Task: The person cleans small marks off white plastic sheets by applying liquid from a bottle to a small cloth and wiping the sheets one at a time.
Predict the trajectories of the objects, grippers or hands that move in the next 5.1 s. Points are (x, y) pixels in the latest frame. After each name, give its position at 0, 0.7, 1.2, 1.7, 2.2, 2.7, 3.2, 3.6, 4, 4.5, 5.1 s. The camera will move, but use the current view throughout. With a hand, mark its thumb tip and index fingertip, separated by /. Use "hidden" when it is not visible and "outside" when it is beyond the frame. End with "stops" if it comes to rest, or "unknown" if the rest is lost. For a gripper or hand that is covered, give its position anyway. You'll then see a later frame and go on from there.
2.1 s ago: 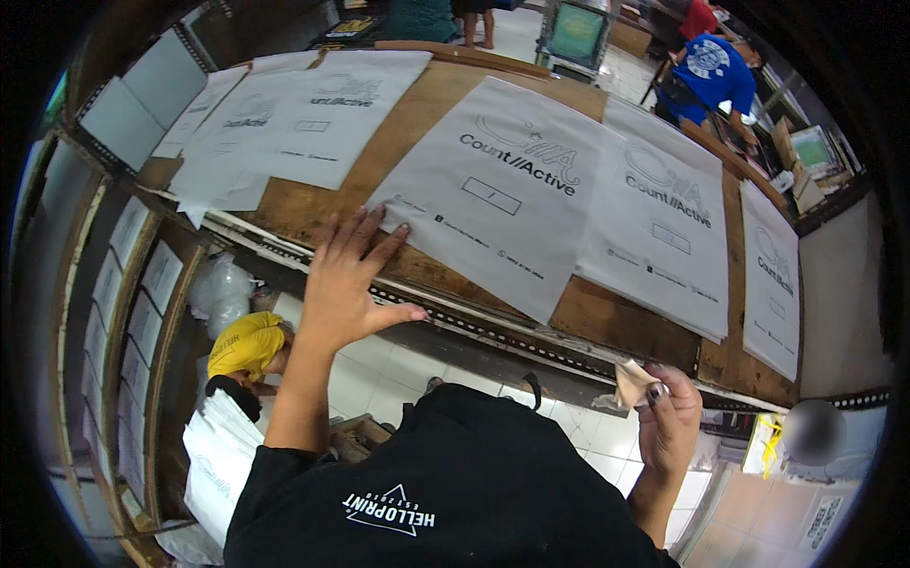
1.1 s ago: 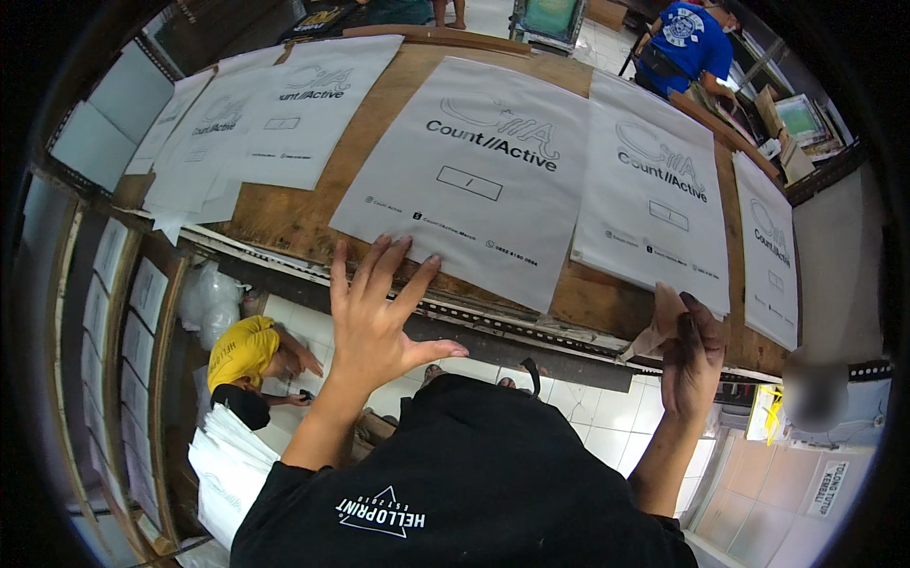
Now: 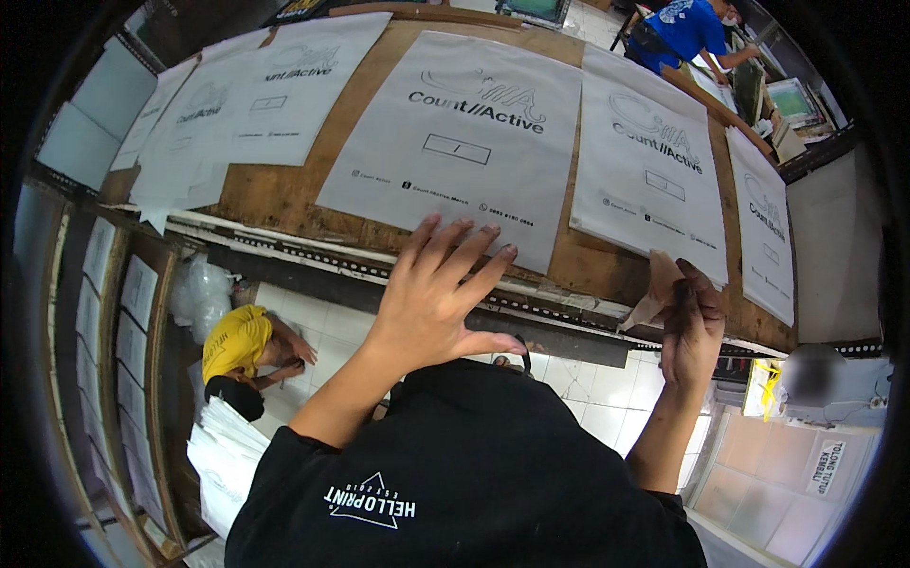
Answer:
small stained beige cloth: (658, 290) (386, 145) (353, 173) (449, 188) (503, 197) (356, 163) (505, 214) (432, 172) (378, 162) (368, 166) (523, 224)
left hand: (520, 351)/(505, 251) (418, 279)/(359, 203) (419, 274)/(350, 207) (419, 269)/(349, 206) stops
right hand: (682, 289)/(678, 266) (409, 154)/(390, 137) (386, 180)/(367, 175) (491, 212)/(459, 206) (528, 206)/(500, 198) (384, 178)/(369, 177) (547, 244)/(507, 236) (434, 149)/(415, 152) (374, 139)/(369, 133) (388, 173)/(378, 170) (545, 237)/(523, 233)

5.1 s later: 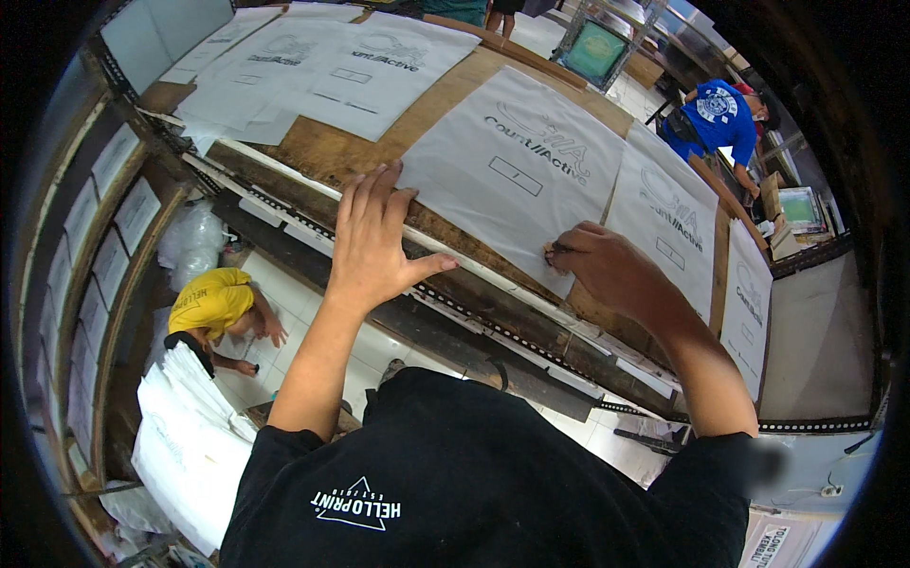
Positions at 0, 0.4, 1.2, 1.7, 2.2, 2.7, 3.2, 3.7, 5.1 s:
small stained beige cloth: (553, 254) (458, 169) (557, 261) (471, 170) (466, 198) (572, 275) (409, 171) (503, 235) hidden
right hand: (569, 270)/(551, 262) (473, 172)/(463, 169) (570, 275)/(557, 269) (482, 168)/(473, 170) (481, 199)/(472, 200) (582, 270)/(571, 269) (421, 164)/(416, 170) (524, 244)/(510, 240) (589, 296)/(573, 289)

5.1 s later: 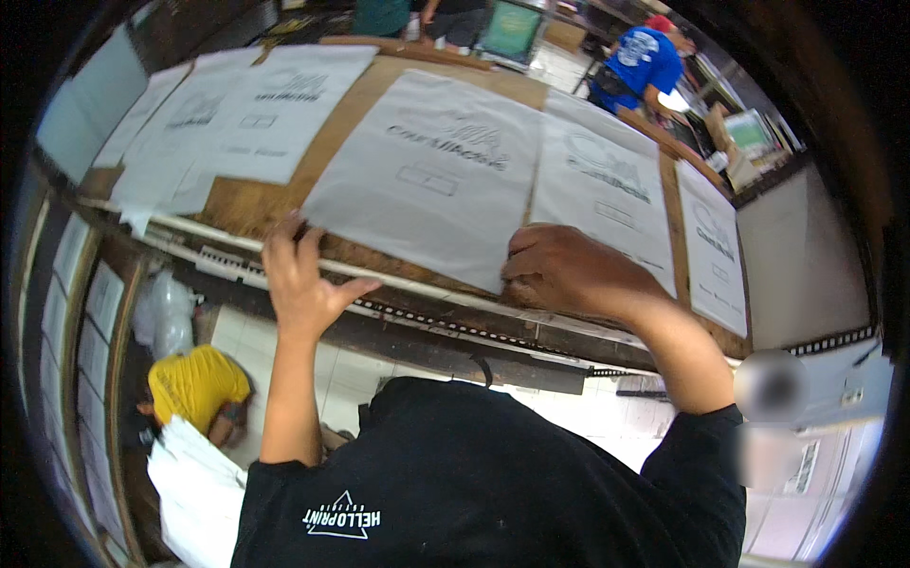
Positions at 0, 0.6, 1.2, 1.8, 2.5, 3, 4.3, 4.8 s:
small stained beige cloth: hidden (619, 419) (630, 402) (613, 401) (600, 403) stops
bunch of white printed plastic sheets: (606, 195) (621, 202) (622, 195) (622, 203) (616, 205) stops
left hand: (375, 281)/(315, 228) (570, 270)/(573, 260) (577, 226)/(587, 218) (559, 270)/(582, 234) (558, 256)/(574, 242) (588, 238)/(579, 230) (589, 242)/(578, 231) (577, 247)/(571, 232)
right hand: (526, 283)/(509, 279) (630, 419)/(622, 413) (640, 408)/(636, 399) (623, 406)/(620, 396) (612, 408)/(607, 400) stops

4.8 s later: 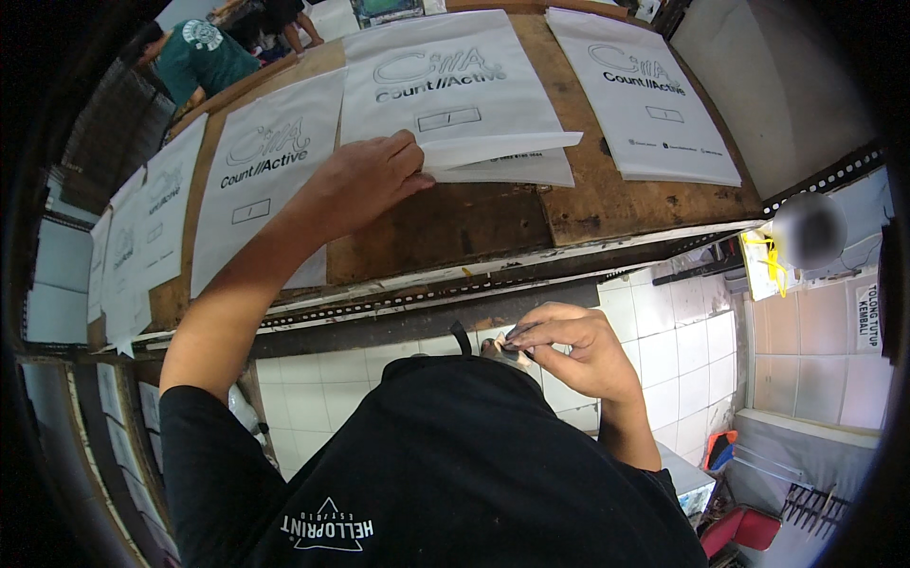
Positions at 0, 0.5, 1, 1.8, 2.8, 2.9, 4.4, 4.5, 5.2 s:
small stained beige cloth: (513, 348) (515, 347) (508, 346) (509, 342) (524, 340) (525, 340) (542, 346) stops
left hand: (419, 180)/(404, 168) (414, 177)/(399, 168) (413, 155)/(395, 162) (402, 152)/(392, 150) (403, 154)/(394, 152) (403, 153)/(393, 151) (371, 152)/(384, 146) stops
right hand: (535, 350)/(517, 341) (536, 349)/(519, 342) (531, 347)/(514, 340) (531, 341)/(514, 335) (542, 335)/(525, 333) (543, 335)/(526, 334) (559, 338)/(546, 339) unknown

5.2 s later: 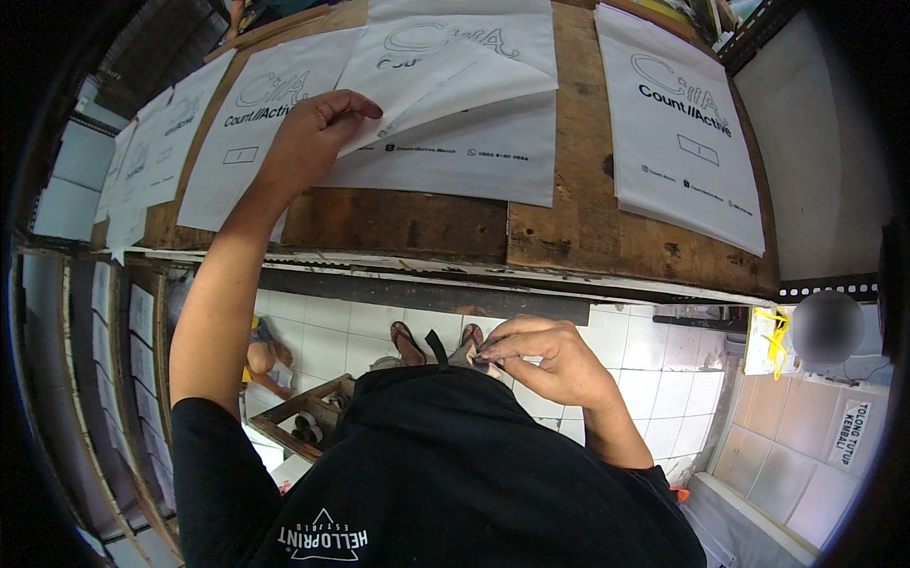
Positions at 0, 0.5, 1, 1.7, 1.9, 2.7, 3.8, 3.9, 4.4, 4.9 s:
small stained beige cloth: (481, 362) (497, 366) (511, 371) (542, 388) (551, 386) (541, 368) (544, 363) (547, 363) (550, 360) (554, 355)
bunch of white printed plastic sheets: (688, 129) (688, 129) (688, 129) (688, 129) (688, 134) (672, 111) (665, 107) stops
left hand: (356, 119)/(372, 115) (352, 117)/(363, 115) (365, 142)/(368, 116) (636, 202)/(641, 176) (622, 195)/(632, 173) (613, 130)/(621, 115) (604, 130)/(605, 114) stops
right hand: (502, 360)/(486, 357) (515, 365)/(495, 355) (530, 373)/(510, 362) (555, 392)/(543, 379) (564, 391)/(554, 378) (555, 370)/(543, 357) (559, 367)/(545, 354) (560, 367)/(547, 354) (562, 364)/(549, 349) (566, 359)/(553, 347)

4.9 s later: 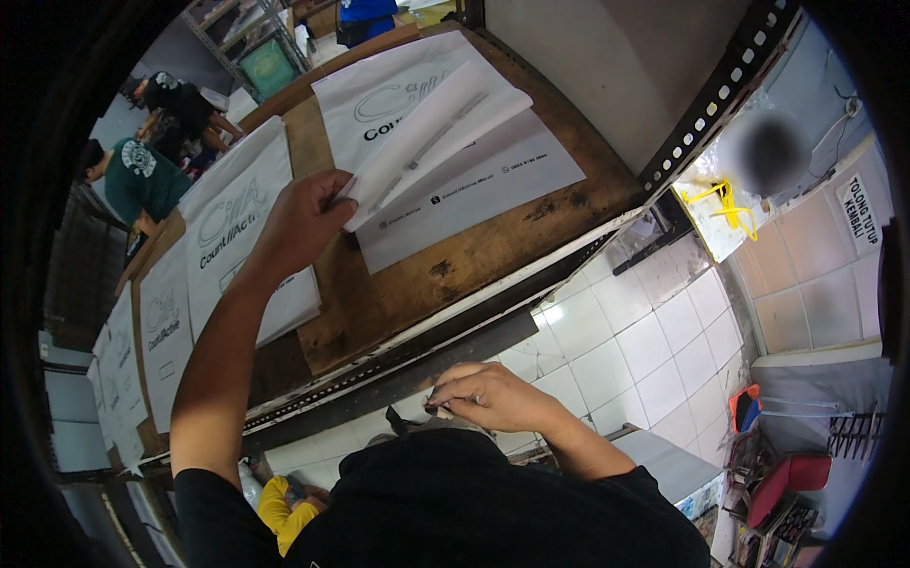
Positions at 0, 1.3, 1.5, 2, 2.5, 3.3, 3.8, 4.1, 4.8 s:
small stained beige cloth: (437, 408) (440, 413) (447, 421) (443, 433) (432, 436) (336, 464) (307, 470) (295, 472) (291, 466)
white printed plastic sheet: (165, 349) (165, 349) (165, 349) (165, 349) (165, 349) (165, 349) (165, 349) (177, 344) (186, 333)
bunch of white printed plastic sheets: (415, 124) (416, 123) (417, 126) (444, 130) (442, 121) stops
left hand: (350, 203)/(351, 189) (353, 196)/(355, 175) (356, 202)/(360, 178) (374, 221)/(378, 192) (423, 290)/(393, 238) (266, 472)/(244, 467) (190, 461)/(183, 460) (169, 404)/(154, 406) (152, 379)/(146, 360)
right hand: (450, 405)/(433, 400) (451, 409)/(434, 404) (461, 417)/(445, 411) (457, 431)/(443, 426) (447, 438)/(433, 430) (346, 456)/(333, 460) (310, 462)/(301, 464) (299, 468)/(291, 468) (295, 462)/(286, 459)

